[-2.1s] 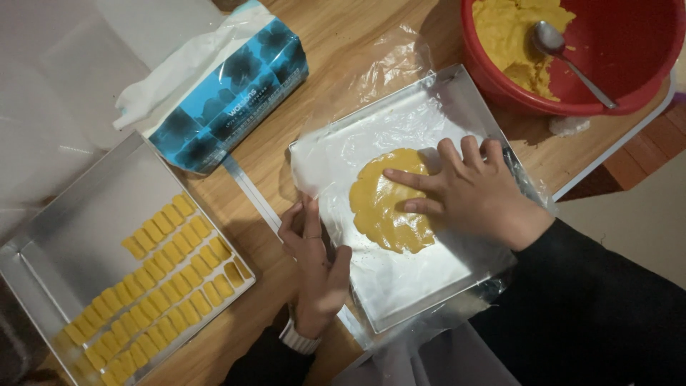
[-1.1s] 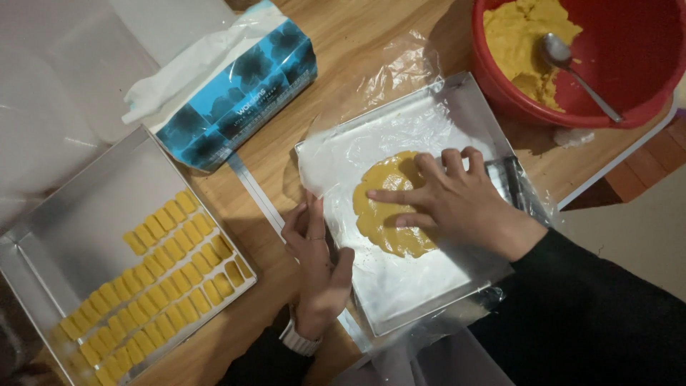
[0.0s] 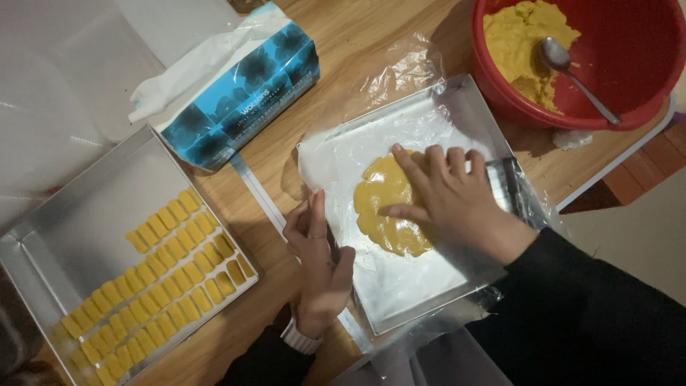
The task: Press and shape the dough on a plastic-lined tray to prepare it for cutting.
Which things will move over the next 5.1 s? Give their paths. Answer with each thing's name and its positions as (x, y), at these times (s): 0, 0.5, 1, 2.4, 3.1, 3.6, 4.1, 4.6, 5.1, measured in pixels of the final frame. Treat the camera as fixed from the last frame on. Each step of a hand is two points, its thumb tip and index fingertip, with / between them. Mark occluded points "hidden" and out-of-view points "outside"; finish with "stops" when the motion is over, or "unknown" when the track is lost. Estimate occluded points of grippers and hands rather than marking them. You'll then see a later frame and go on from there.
right hand: (386, 210)/(397, 144) (374, 248)/(372, 167) (373, 266)/(358, 193) (394, 288)/(369, 213) (414, 234)/(408, 160) (418, 271)/(396, 201) (424, 301)/(392, 235) (398, 236)/(402, 159) (388, 271)/(379, 186)

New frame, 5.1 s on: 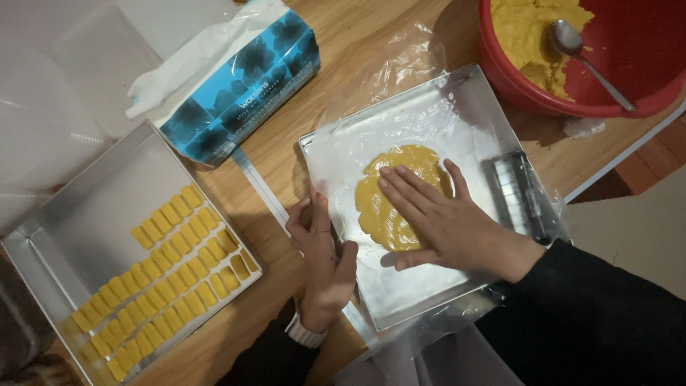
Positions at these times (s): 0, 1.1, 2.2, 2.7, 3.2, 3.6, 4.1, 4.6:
right hand: (391, 268)/(380, 181) (403, 296)/(392, 212) (425, 254)/(436, 168) (423, 303)/(411, 205) (426, 334)/(389, 244) (396, 233)/(403, 157) (392, 288)/(372, 198) (402, 338)/(363, 247)

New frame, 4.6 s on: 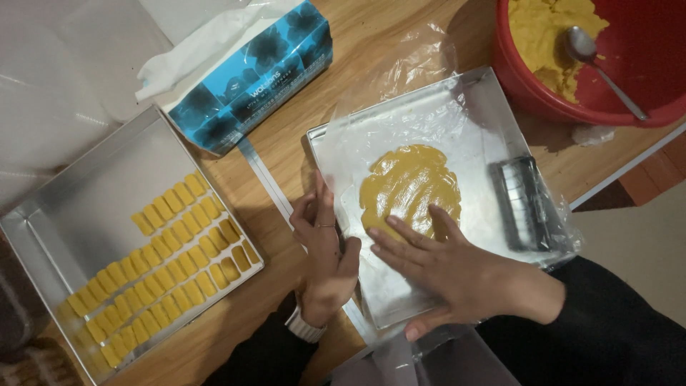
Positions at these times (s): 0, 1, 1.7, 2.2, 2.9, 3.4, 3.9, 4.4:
right hand: (402, 339)/(369, 246) (389, 258)/(382, 172) (387, 297)/(362, 215) (395, 272)/(369, 215) (401, 219)/(384, 165) (407, 219)/(427, 140) (383, 284)/(378, 206) (391, 274)/(377, 206)

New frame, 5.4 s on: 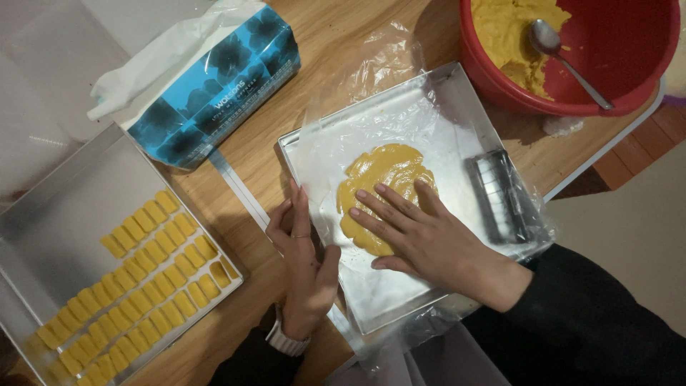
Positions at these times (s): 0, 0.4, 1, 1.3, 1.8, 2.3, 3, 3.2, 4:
right hand: (373, 268)/(352, 211) (373, 266)/(351, 212) (373, 267)/(350, 212) (372, 268)/(351, 212) (373, 267)/(351, 210) (379, 252)/(371, 181) (392, 230)/(406, 156) (384, 242)/(404, 169) (401, 283)/(394, 209)

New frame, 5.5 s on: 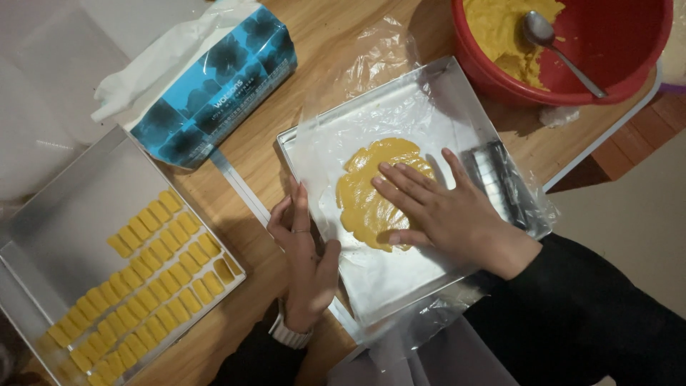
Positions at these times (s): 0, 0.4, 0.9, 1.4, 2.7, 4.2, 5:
right hand: (384, 239)/(371, 177) (391, 224)/(390, 156) (399, 238)/(391, 161) (407, 277)/(380, 205) (406, 271)/(400, 198) (394, 242)/(384, 189) (403, 217)/(420, 141)

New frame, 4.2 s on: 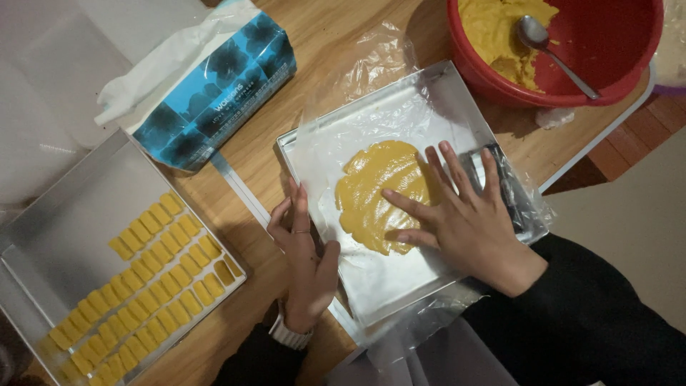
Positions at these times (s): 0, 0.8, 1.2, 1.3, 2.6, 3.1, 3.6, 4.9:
right hand: (392, 243)/(382, 190) (401, 218)/(417, 143) (381, 236)/(364, 183) (384, 232)/(370, 176) (404, 238)/(394, 178) (409, 222)/(426, 151) (390, 239)/(368, 190) (369, 275)/(349, 202)

